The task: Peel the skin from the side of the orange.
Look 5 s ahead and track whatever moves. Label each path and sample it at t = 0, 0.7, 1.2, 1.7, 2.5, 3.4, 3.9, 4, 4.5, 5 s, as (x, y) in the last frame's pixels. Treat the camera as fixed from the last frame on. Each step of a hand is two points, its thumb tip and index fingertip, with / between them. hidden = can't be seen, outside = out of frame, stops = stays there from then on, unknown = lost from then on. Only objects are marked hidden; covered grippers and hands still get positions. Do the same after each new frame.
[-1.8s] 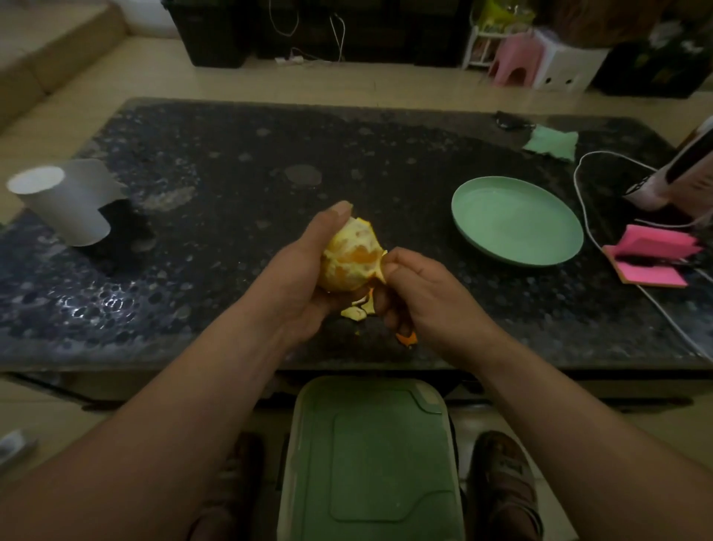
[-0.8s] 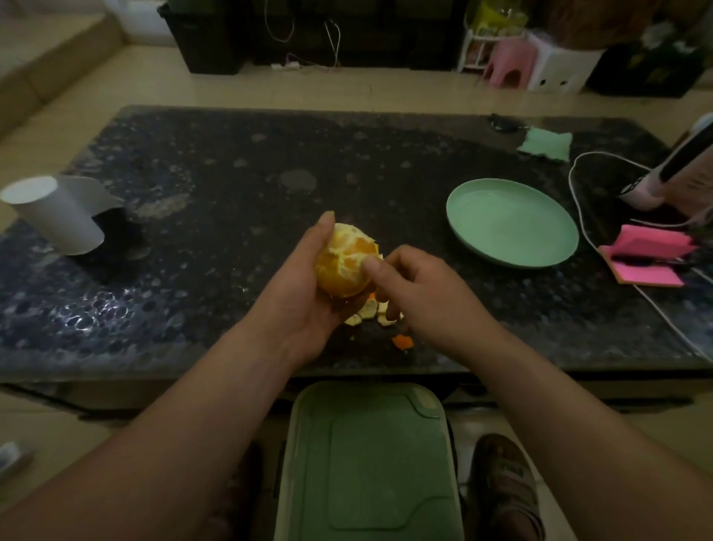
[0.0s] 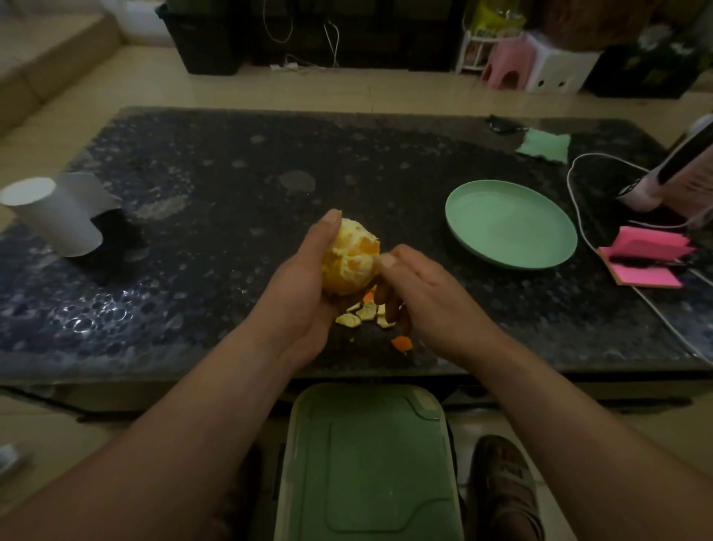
orange: (350, 257) (349, 256) (352, 266) (355, 267) (344, 260) (340, 265) (353, 260) (351, 261) (354, 260) (318, 242)
left hand: (339, 220)/(359, 234) (324, 212)/(370, 240) (372, 237)/(361, 250) (358, 228)/(369, 252) (331, 211)/(360, 241) (326, 212)/(361, 243) (375, 238)/(377, 241) (362, 234)/(373, 241) (363, 230)/(376, 242) (288, 197)/(344, 223)
right hand: (382, 260)/(378, 285) (389, 265)/(387, 282) (378, 275)/(380, 302) (388, 275)/(387, 301) (383, 269)/(379, 285) (364, 266)/(369, 290) (375, 269)/(386, 288) (377, 268)/(387, 290) (381, 266)/(385, 294) (387, 269)/(374, 283)

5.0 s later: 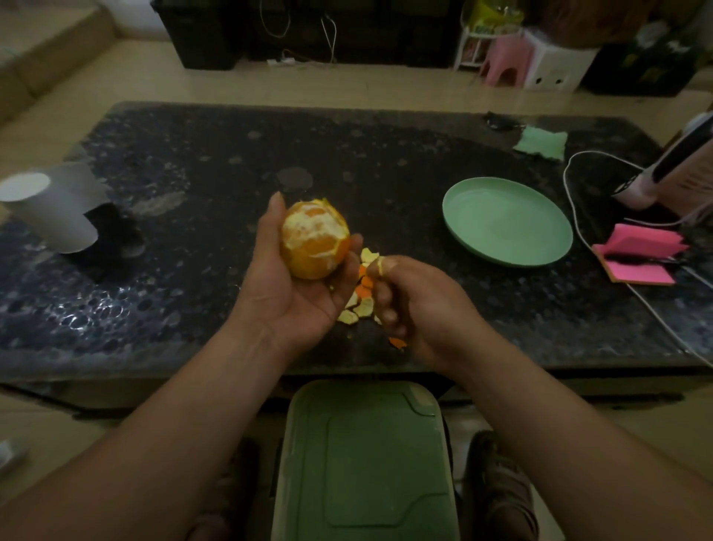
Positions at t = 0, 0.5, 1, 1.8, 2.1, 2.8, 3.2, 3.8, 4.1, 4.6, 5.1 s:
orange: (315, 239) (349, 265) (355, 269) (340, 265) (333, 256) (357, 273) (358, 278) (353, 276) (352, 275) (345, 269) (344, 271)
left hand: (286, 194)/(341, 221) (348, 221)/(364, 245) (355, 227)/(369, 248) (325, 221)/(375, 248) (325, 219)/(351, 237) (387, 299)/(363, 252) (384, 305)/(366, 262) (372, 302)/(359, 256) (376, 303)/(358, 256) (361, 256)/(354, 241) (361, 230)/(356, 243)
right hand: (384, 266)/(371, 280) (372, 251)/(369, 271) (389, 254)/(392, 279) (399, 250)/(395, 266) (396, 283)/(385, 293) (383, 258)/(391, 286) (385, 269)/(394, 295) (383, 264)/(386, 299) (375, 258)/(371, 297) (402, 245)/(385, 252) (372, 248)/(378, 284)

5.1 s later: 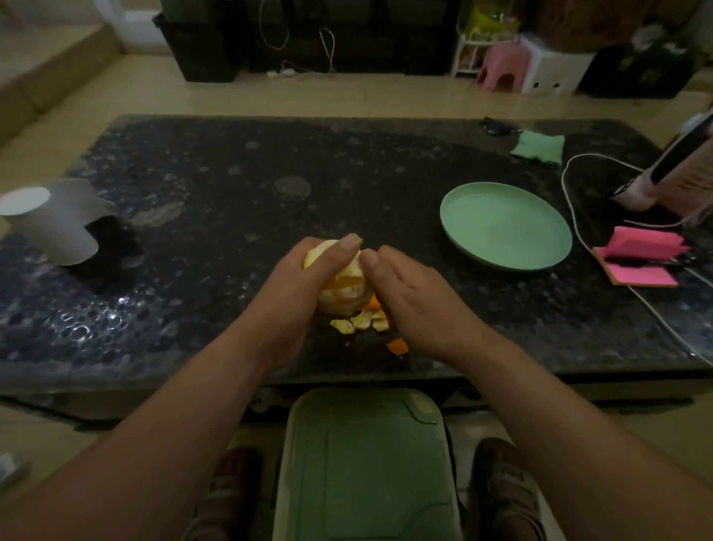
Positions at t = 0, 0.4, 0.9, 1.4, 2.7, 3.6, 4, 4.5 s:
orange: (340, 278) (345, 274) (343, 280) (325, 267) (337, 271) (336, 293) (334, 281) (345, 282)
left hand: (355, 237)/(352, 250) (358, 246)/(352, 250) (356, 259)/(351, 258) (316, 225)/(337, 242) (335, 234)/(349, 246) (337, 253)/(346, 271) (335, 241)/(353, 265) (352, 246)/(356, 260)
right hand: (367, 255)/(374, 291) (386, 256)/(389, 292) (377, 275)/(379, 304) (391, 295)/(366, 285) (382, 286)/(384, 305) (368, 274)/(359, 292) (359, 277)/(356, 264) (369, 282)/(379, 288)

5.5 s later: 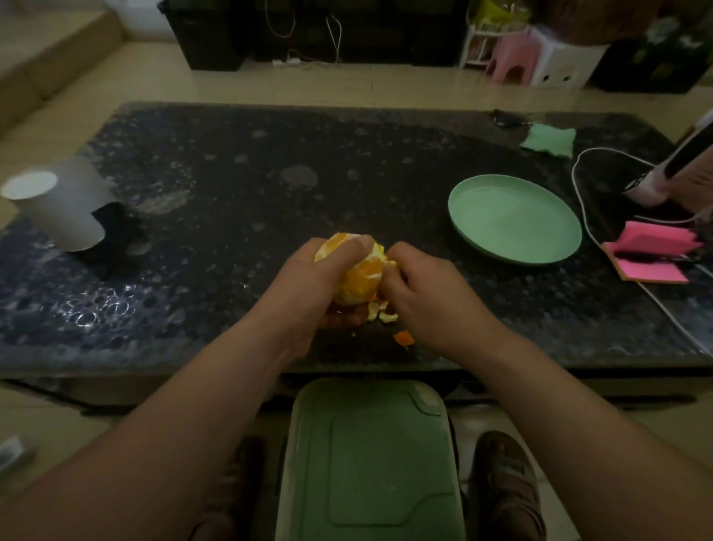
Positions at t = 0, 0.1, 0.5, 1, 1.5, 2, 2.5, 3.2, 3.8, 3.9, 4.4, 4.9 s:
orange: (352, 270) (352, 271) (342, 268) (326, 263) (340, 281) (350, 286) (339, 284) (336, 272) (342, 279) (344, 280) (342, 273) (340, 264)
left hand: (369, 233)/(361, 247) (372, 233)/(363, 250) (345, 228)/(365, 256) (319, 218)/(348, 248) (351, 234)/(360, 260) (359, 244)/(368, 264) (349, 242)/(368, 269) (342, 228)/(353, 248) (361, 240)/(367, 259) (366, 244)/(369, 260) (354, 233)/(364, 249) (339, 228)/(362, 243)
right hand: (381, 267)/(385, 283) (382, 269)/(388, 284) (395, 262)/(387, 280) (385, 273)/(373, 243) (366, 291)/(372, 291) (374, 286)/(379, 291) (385, 280)/(378, 292) (393, 260)/(382, 251) (374, 267)/(379, 293) (374, 271)/(383, 293) (385, 247)/(387, 290) (397, 236)/(377, 276)

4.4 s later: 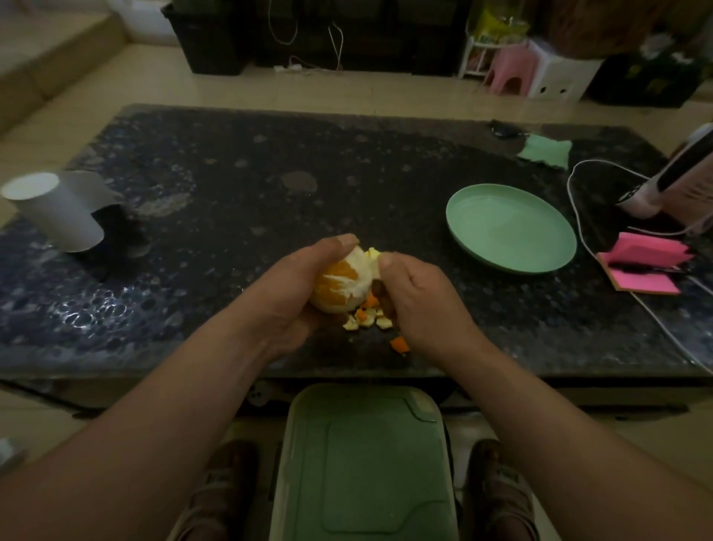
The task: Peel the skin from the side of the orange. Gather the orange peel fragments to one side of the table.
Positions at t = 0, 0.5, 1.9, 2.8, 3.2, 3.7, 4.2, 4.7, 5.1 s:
orange: (341, 279) (339, 269) (348, 273) (347, 280) (355, 278) (346, 278) (308, 264) (311, 282) (303, 262)
pile of orange peel fragments: (370, 305) (370, 305) (370, 305) (370, 305) (370, 305) (370, 305) (370, 305) (370, 305) (363, 271)
left hand: (353, 240)/(363, 256) (339, 234)/(361, 250) (363, 268)/(367, 247) (357, 268)/(369, 256) (375, 266)/(374, 251) (371, 267)/(366, 251) (329, 247)/(333, 246) (339, 260)/(324, 257) (326, 234)/(316, 235)
right hand: (384, 254)/(385, 296) (396, 243)/(375, 282) (379, 292)/(367, 280) (368, 301)/(353, 280) (381, 293)/(374, 282) (368, 278)/(374, 278) (406, 292)/(414, 274) (375, 284)/(380, 255) (342, 314)/(331, 290)

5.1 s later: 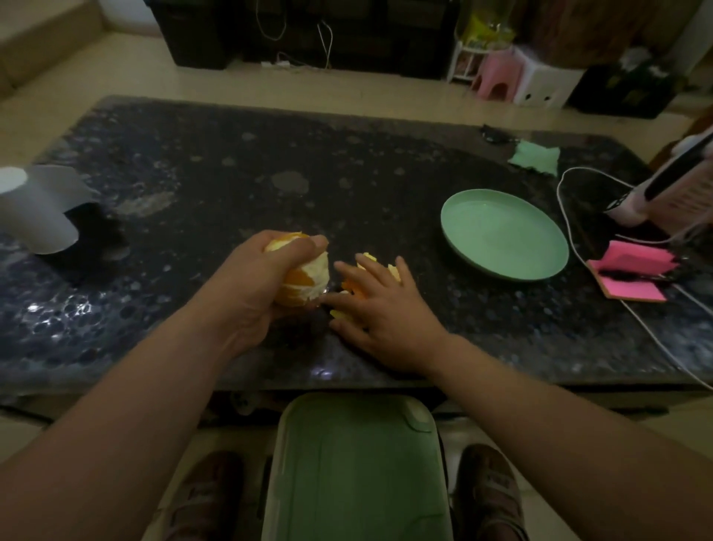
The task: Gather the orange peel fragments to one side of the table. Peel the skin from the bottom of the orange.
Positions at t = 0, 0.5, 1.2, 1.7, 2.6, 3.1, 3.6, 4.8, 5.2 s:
orange: (297, 269) (299, 265) (298, 256) (371, 271) (413, 239) (387, 236) (390, 237) (382, 244) (381, 245)
pile of orange peel fragments: (365, 283) (394, 229) (410, 243) (434, 217) stops
left hand: (322, 240)/(310, 241) (324, 238)/(314, 237) (318, 221)/(306, 228) (361, 237)/(383, 251) (399, 232)/(398, 231) (369, 210)/(410, 238) (378, 220)/(408, 224) (374, 224)/(397, 238) (380, 228)/(392, 233)
right hand: (336, 322)/(324, 297) (368, 245)/(367, 232) (331, 278)/(323, 255) (417, 245)/(407, 231) (411, 251)/(420, 219) (414, 251)/(416, 223) (418, 245)/(426, 241) (432, 253)/(429, 251) (414, 254)/(417, 250)

